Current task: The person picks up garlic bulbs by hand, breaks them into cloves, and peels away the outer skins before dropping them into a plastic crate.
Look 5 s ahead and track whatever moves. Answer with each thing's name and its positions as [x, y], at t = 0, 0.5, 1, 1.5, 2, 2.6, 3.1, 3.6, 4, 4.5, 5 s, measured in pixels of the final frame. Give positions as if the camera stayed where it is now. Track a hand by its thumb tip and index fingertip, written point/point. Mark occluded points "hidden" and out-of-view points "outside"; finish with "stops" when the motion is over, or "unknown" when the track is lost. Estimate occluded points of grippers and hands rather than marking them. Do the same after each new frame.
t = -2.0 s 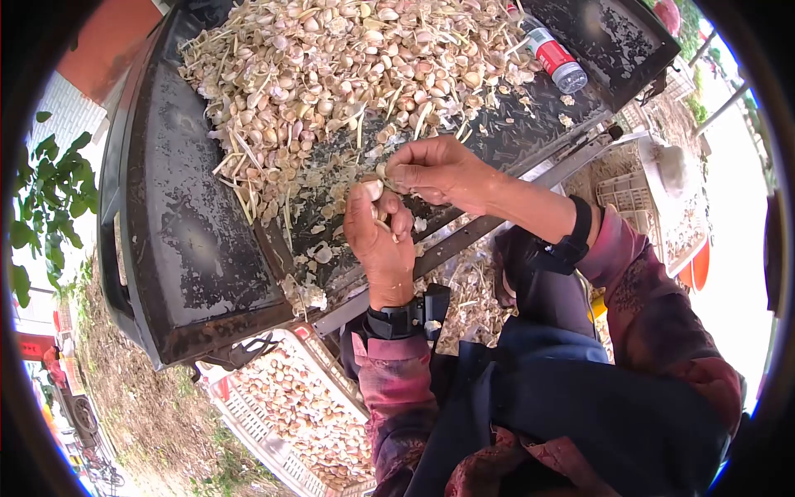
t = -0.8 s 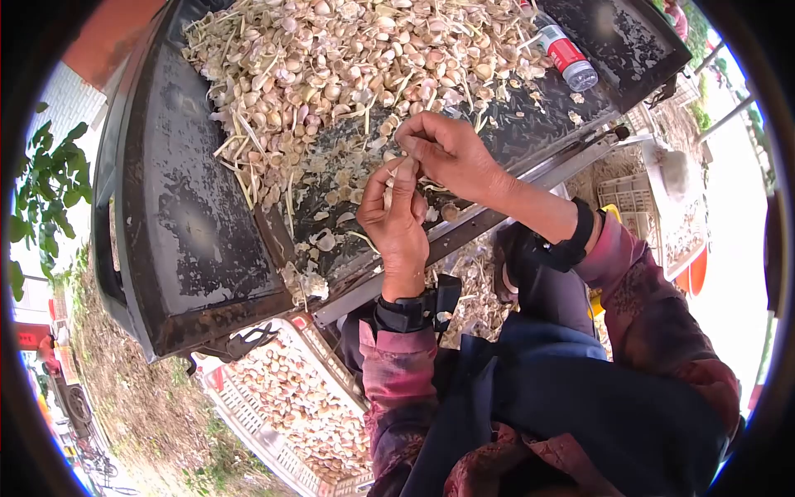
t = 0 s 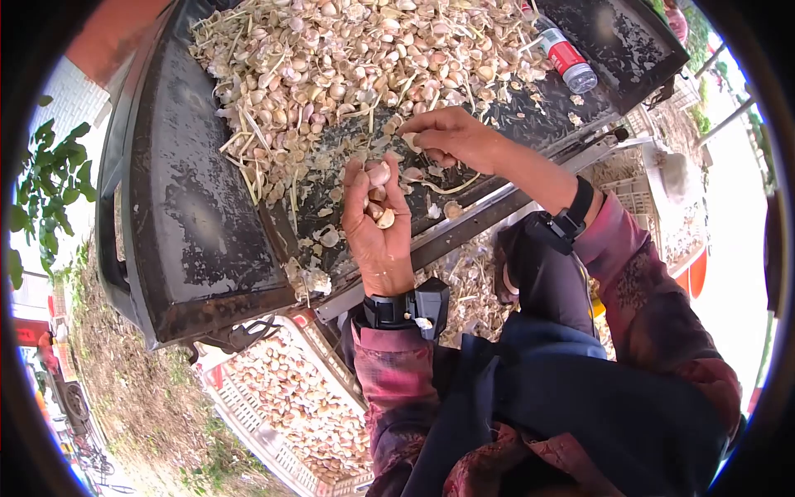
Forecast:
handful of garlic cloves: [380, 201] [390, 209] [431, 384] hidden hidden [340, 371] [284, 423] [301, 436] hidden hidden hidden
few garlic cloves: hidden hidden hidden hidden hidden [442, 195] [473, 249] [483, 252] [486, 250] [491, 255] [491, 266]
left hand: [361, 175]/[353, 161] [374, 169]/[377, 155] [425, 391]/[415, 376] [502, 469]/[493, 460] [545, 486]/[537, 470] [334, 373]/[334, 357] [276, 421]/[275, 414] [298, 430]/[299, 426] [295, 419]/[299, 418] [238, 367]/[245, 365] [294, 334]/[302, 330]
right hand: [414, 143]/[407, 140] [379, 151]/[372, 150] [380, 135]/[371, 133] [400, 156]/[396, 147] [392, 145]/[401, 139] [428, 173]/[426, 203] [464, 233]/[461, 255] [471, 234]/[466, 252] [476, 231]/[474, 250] [477, 239]/[477, 255] [478, 248]/[480, 263]

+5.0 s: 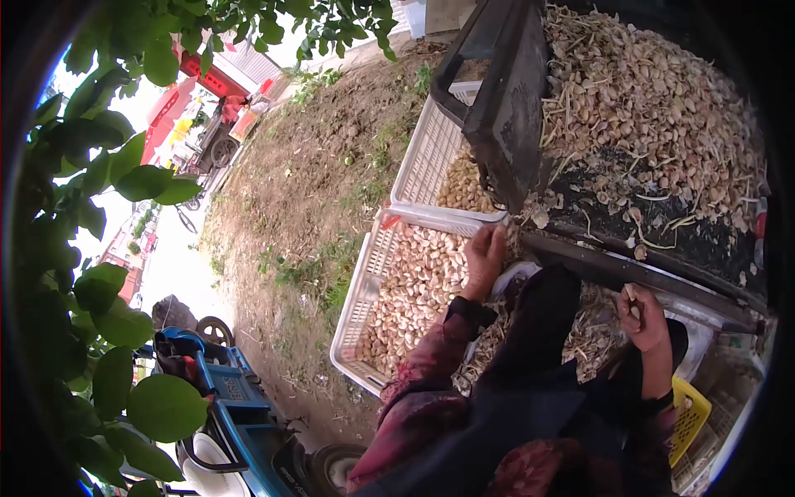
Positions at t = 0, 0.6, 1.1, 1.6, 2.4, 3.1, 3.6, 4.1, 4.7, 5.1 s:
few garlic cloves: [634, 304] [608, 355] [590, 382] [577, 379] hidden hidden hidden hidden hidden hidden
handful of garlic cloves: hidden hidden hidden hidden [631, 236] [632, 208] [634, 200] [628, 205] stops
left hand: [501, 228]/[505, 232] [606, 342]/[606, 334] [588, 363]/[587, 359] [565, 361]/[565, 357] [632, 213]/[637, 222] [633, 181]/[643, 188] [633, 175]/[641, 176] [633, 176]/[641, 186] [630, 180]/[630, 183] [622, 184]/[631, 191]
right hand: [636, 285]/[630, 296] [618, 322]/[606, 330] [608, 344]/[595, 363] [586, 347]/[578, 361] [666, 270]/[661, 273] [671, 189]/[669, 173] [652, 172]/[652, 163] [652, 184]/[652, 186] [648, 195]/[648, 196] [639, 217]/[639, 208]

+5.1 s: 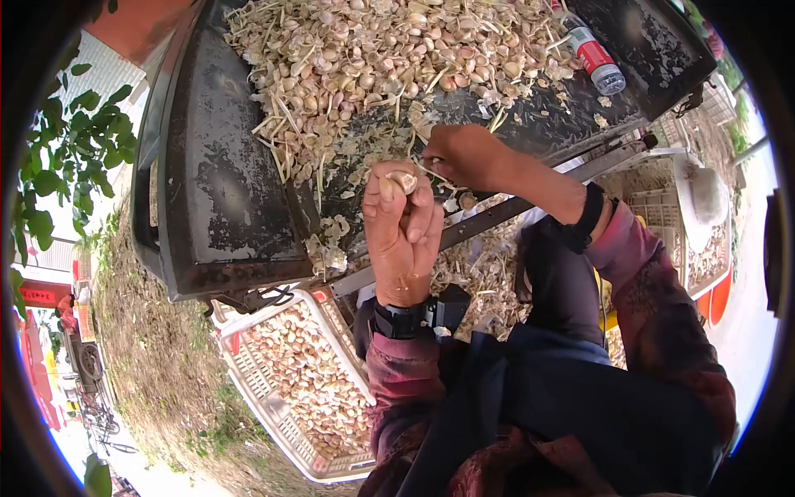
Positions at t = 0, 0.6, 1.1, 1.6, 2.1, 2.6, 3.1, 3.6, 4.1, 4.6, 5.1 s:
handful of garlic cloves: [404, 199] [386, 211] [369, 222] [388, 202] [382, 328] [406, 257] [419, 219] [426, 196] [424, 193] [416, 183] [427, 158]
pale garlic clove: hidden hidden [393, 155] [408, 172] [399, 322] hidden hidden hidden hidden hidden hidden
left hand: [381, 187]/[402, 179] outside [345, 200]/[356, 191] [409, 175]/[393, 157] [386, 343]/[390, 306] [439, 485]/[477, 466] [495, 486]/[526, 451] [399, 174]/[412, 159] [409, 163]/[422, 152] [434, 159]/[429, 160] [412, 124]/[425, 127]
right hand: [438, 168]/[432, 158] [407, 178]/[398, 168] [401, 151]/[397, 155] [405, 154]/[396, 167] [398, 158]/[396, 155] [386, 176]/[382, 164] [406, 147]/[395, 154] [429, 124]/[426, 118] [429, 132]/[419, 132] [436, 156]/[428, 159] [460, 129]/[455, 133]

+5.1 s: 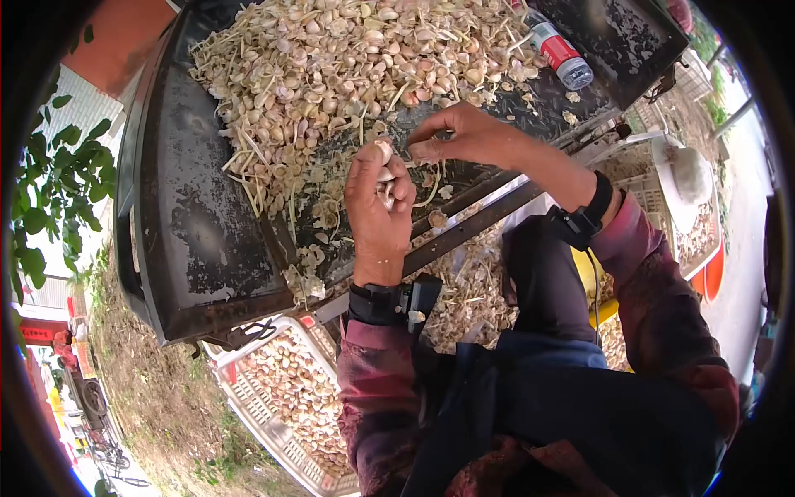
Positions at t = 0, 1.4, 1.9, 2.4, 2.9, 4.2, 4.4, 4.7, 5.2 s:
handful of garlic cloves: [386, 184] hidden [394, 172] [404, 171] [406, 168] [382, 183] [379, 182] [361, 184] [367, 188]
pair of garlic cloves: hidden hidden hidden hidden hidden hidden hidden [429, 119] [413, 129]
left hand: [368, 151]/[382, 152] [409, 160]/[399, 156] [404, 147]/[415, 146] [393, 138]/[403, 137] [404, 132]/[410, 127] [384, 150]/[385, 156] [380, 149]/[382, 158] [340, 156]/[352, 157] [345, 158]/[359, 161]
right hand: [420, 149]/[416, 152] [399, 127]/[407, 142] [406, 127]/[415, 150] [406, 107]/[413, 125] [410, 111]/[415, 132] [403, 151]/[399, 159] [396, 156]/[394, 156] [416, 98]/[403, 107] [408, 148]/[413, 140]

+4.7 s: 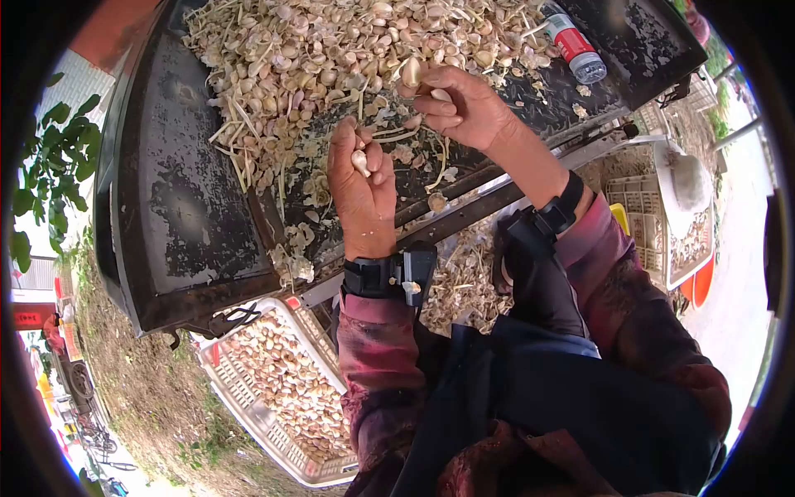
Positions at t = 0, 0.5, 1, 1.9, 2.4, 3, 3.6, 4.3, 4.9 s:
handful of garlic cloves: [360, 160] [366, 165] [381, 170] [395, 163] [402, 198] hidden hidden hidden hidden
pair of garlic cloves: [440, 96] [420, 105] [404, 114] [418, 122] [429, 154] [453, 227] [482, 268] [371, 356] hidden
left hand: [339, 128]/[351, 130] [344, 131]/[359, 136] [368, 131]/[375, 130] [401, 128]/[398, 120] [409, 166]/[412, 165] [258, 377]/[240, 386] [442, 262]/[468, 242] [329, 346]/[359, 330] [310, 311]/[316, 301]
right hand: [428, 72]/[412, 81] [411, 126]/[416, 118] [404, 100]/[401, 114] [414, 102]/[401, 115] [426, 120]/[414, 141] [462, 196]/[425, 200] [487, 257]/[473, 267] [434, 341]/[425, 324] [384, 155]/[368, 111]

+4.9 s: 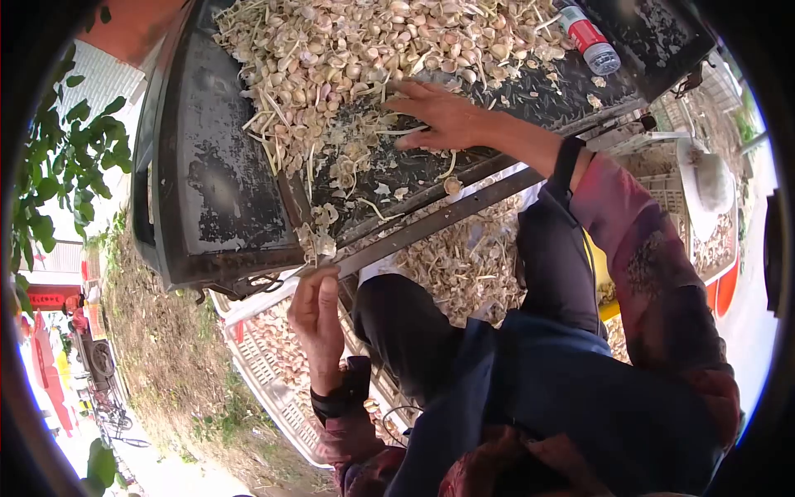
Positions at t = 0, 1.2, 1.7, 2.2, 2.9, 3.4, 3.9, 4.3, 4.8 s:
garlic bulb piece: hidden hidden hidden [501, 95] [467, 108] [458, 128] [470, 123] [468, 139] [446, 149]
left hand: [327, 280]/[334, 272] [511, 151]/[514, 145] [493, 126]/[483, 108] [447, 116]/[449, 111] [468, 121]/[456, 104] [454, 128]/[450, 131] [472, 123]/[468, 120] [451, 129]/[463, 135] [426, 118]/[438, 123]
right hand: [403, 142]/[388, 101] [490, 1]/outside [423, 60]/[420, 51] [503, 104]/[497, 89] [467, 98]/[463, 110] [467, 116]/[461, 124] [485, 111]/[480, 136] [495, 111]/[484, 125] [480, 97]/[471, 80]

